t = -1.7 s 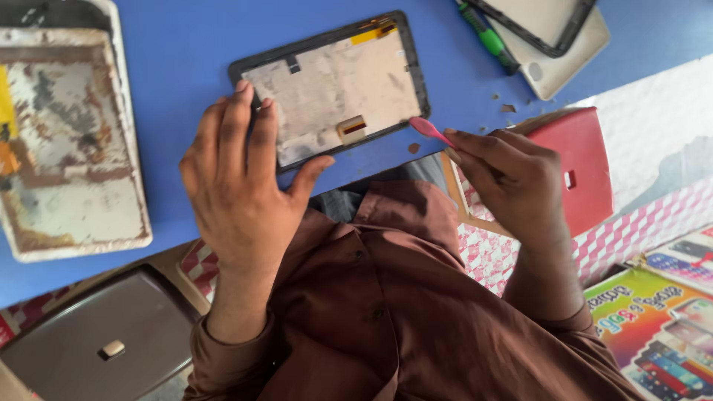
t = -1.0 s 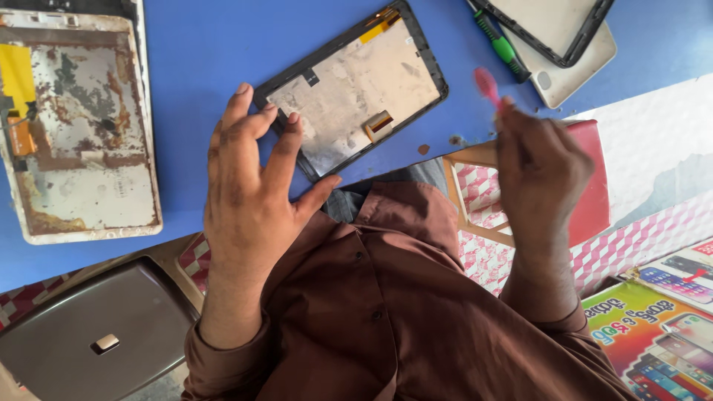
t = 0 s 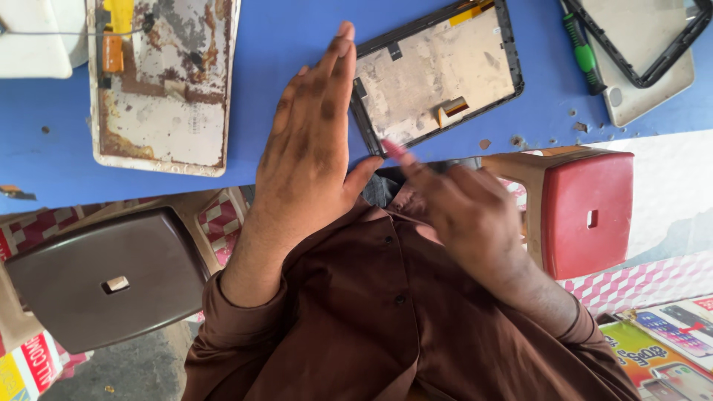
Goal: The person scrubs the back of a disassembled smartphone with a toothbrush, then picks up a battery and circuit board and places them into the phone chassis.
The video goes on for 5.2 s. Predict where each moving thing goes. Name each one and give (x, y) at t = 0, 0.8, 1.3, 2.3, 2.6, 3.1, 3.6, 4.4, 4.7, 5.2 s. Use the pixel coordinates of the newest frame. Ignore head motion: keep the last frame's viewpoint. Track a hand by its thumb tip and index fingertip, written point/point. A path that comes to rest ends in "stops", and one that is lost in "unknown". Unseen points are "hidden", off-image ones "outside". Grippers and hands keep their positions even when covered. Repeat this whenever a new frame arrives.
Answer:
pink toothbrush: (423, 178) (445, 179) (586, 170) (577, 95) (523, 77) (499, 74) (539, 45) (567, 106) (610, 86) (584, 130)
black-framed phone chassis with silver back: (433, 74) (449, 69) (462, 73) (439, 87) (435, 92) (438, 83) (444, 89) (446, 83) (450, 82) (450, 96)
left hand: (387, 163)/(342, 52) (382, 164)/(369, 70) (422, 168)/(424, 144) (410, 172)/(384, 159) (410, 176)/(405, 113) (414, 167)/(393, 72) (413, 171)/(393, 90) (415, 160)/(397, 94) (415, 162)/(399, 85) (412, 172)/(394, 70)
right hand: (431, 174)/(396, 140) (417, 209)/(427, 157) (587, 161)/(569, 151) (557, 98)/(547, 65) (508, 77)/(504, 71) (483, 79)/(482, 67) (522, 60)/(532, 30) (552, 110)/(555, 82) (580, 104)/(589, 65) (571, 135)/(578, 108)

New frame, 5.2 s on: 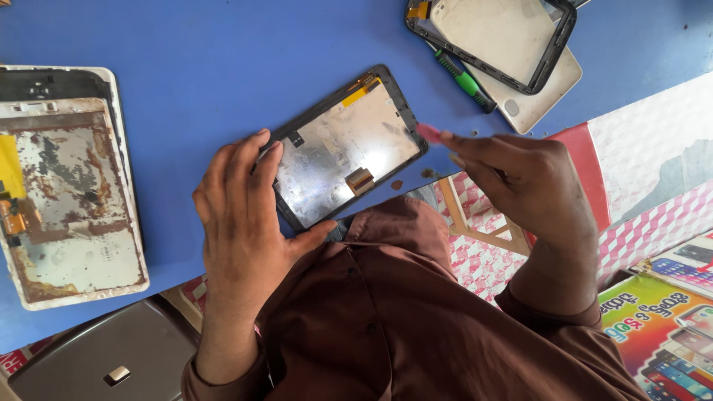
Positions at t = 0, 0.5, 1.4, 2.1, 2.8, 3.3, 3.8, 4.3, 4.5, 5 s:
pink toothbrush: (463, 148) (421, 107) (430, 148) (441, 103) (467, 85) (525, 102) (473, 118) (371, 176) (391, 148) (341, 164)
black-framed phone chassis with silver back: (340, 149) (336, 155) (317, 171) (316, 172) (275, 137) (281, 130) (299, 115) (291, 112) (291, 109) (289, 115)
left hand: (333, 222)/(275, 148) (331, 227)/(285, 158) (314, 241)/(265, 178) (310, 242)/(255, 177) (325, 196)/(230, 184) (342, 200)/(267, 171) (333, 214)/(271, 154) (326, 223)/(262, 151) (324, 219)/(270, 158) (323, 216)/(275, 162)
right hand: (456, 154)/(450, 131) (413, 109)/(406, 90) (422, 149)/(408, 128) (431, 105)/(424, 84) (479, 74)/(462, 61) (529, 102)/(511, 68) (480, 115)/(447, 90) (372, 140)/(363, 128) (410, 133)/(395, 120) (359, 175)/(334, 152)

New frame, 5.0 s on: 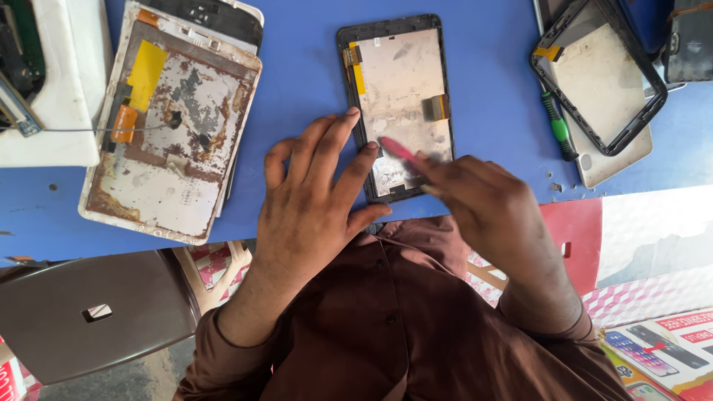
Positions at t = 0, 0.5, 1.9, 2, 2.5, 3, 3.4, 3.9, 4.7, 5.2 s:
pink toothbrush: (427, 173) (413, 127) (436, 136) (404, 158) (401, 132) (405, 143) (418, 145) (450, 153) (457, 149) (462, 212)
right hand: (438, 188)/(427, 159) (428, 142)/(402, 119) (438, 157)/(429, 136) (429, 163)/(413, 140) (414, 150)/(405, 127) (418, 157)/(406, 132) (429, 159)/(424, 137) (448, 167)/(450, 155) (459, 159)/(458, 151) (468, 218)/(464, 203)

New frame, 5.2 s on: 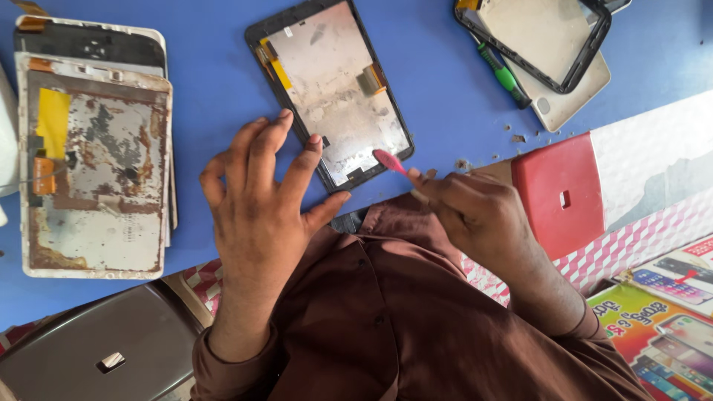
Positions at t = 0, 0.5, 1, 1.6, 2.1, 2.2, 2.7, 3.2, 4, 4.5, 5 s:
pink toothbrush: (421, 184) (409, 185) (366, 196) (342, 158) (521, 156) (534, 152) (544, 147) (548, 144) (517, 138) (506, 120) (467, 120)
black-framed phone chassis with silver back: (329, 91) (327, 101) (321, 97) (322, 97) (325, 97) (329, 101) (326, 94) (330, 94) (328, 102) (333, 99) (320, 110)
left hand: (345, 195)/(312, 144) (347, 196)/(304, 142) (352, 199)/(277, 120) (350, 201)/(279, 121) (351, 200)/(280, 119) (355, 196)/(282, 118) (355, 191)/(277, 125) (358, 196)/(285, 123) (348, 201)/(289, 130) (336, 198)/(294, 135) (353, 221)/(320, 184)
right hand: (428, 188)/(420, 174) (412, 193)/(403, 177) (375, 199)/(361, 186) (345, 168)/(333, 150) (539, 148)/(502, 161) (566, 145)/(526, 153) (597, 153)/(548, 136) (533, 179)/(540, 128) (479, 156)/(512, 105) (471, 137)/(489, 84) (447, 123)/(430, 103)

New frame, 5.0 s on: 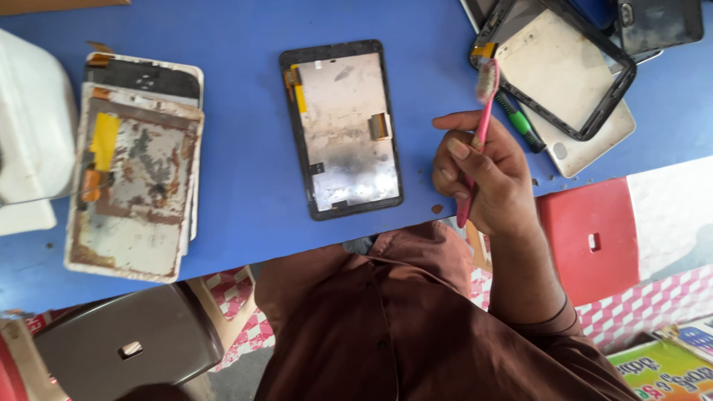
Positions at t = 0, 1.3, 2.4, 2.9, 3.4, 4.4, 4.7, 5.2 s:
pink toothbrush: (478, 143) (447, 130) (430, 90) (380, 72) (410, 35) (492, 104) (451, 76) (442, 73)
black-framed phone chassis with silver back: (341, 130) (341, 130) (326, 116) (332, 108) (325, 108) (338, 88) stops
left hand: (363, 232)/(333, 195) (365, 204)/(352, 183) (317, 165)/(299, 134) (342, 155)/(294, 91) (320, 152)/(299, 105) (357, 144)/(323, 98) (349, 145)/(323, 99) (348, 148)/(327, 102)
right hand: (458, 144)/(442, 125) (427, 121)/(399, 116) (423, 98)/(429, 30) (394, 85)/(368, 43) (419, 55)/(384, 30) (476, 135)/(467, 83) (450, 94)/(439, 40) (435, 93)/(430, 37)

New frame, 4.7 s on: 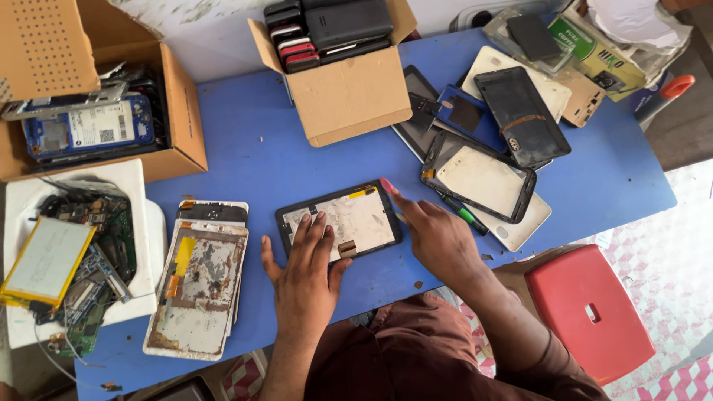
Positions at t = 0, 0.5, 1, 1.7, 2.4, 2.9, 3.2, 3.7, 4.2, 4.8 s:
pink toothbrush: (408, 208) (402, 207) (409, 217) (397, 210) (404, 208) (425, 254) (412, 241) (418, 246) (410, 236) (395, 201)
right hand: (410, 219)/(395, 190) (401, 219)/(390, 189) (404, 226)/(396, 201) (400, 221)/(390, 194) (401, 217)/(391, 190) (426, 263)/(414, 243) (405, 249)/(397, 229) (417, 257)/(409, 234) (401, 244)/(397, 225) (392, 209)/(383, 184)

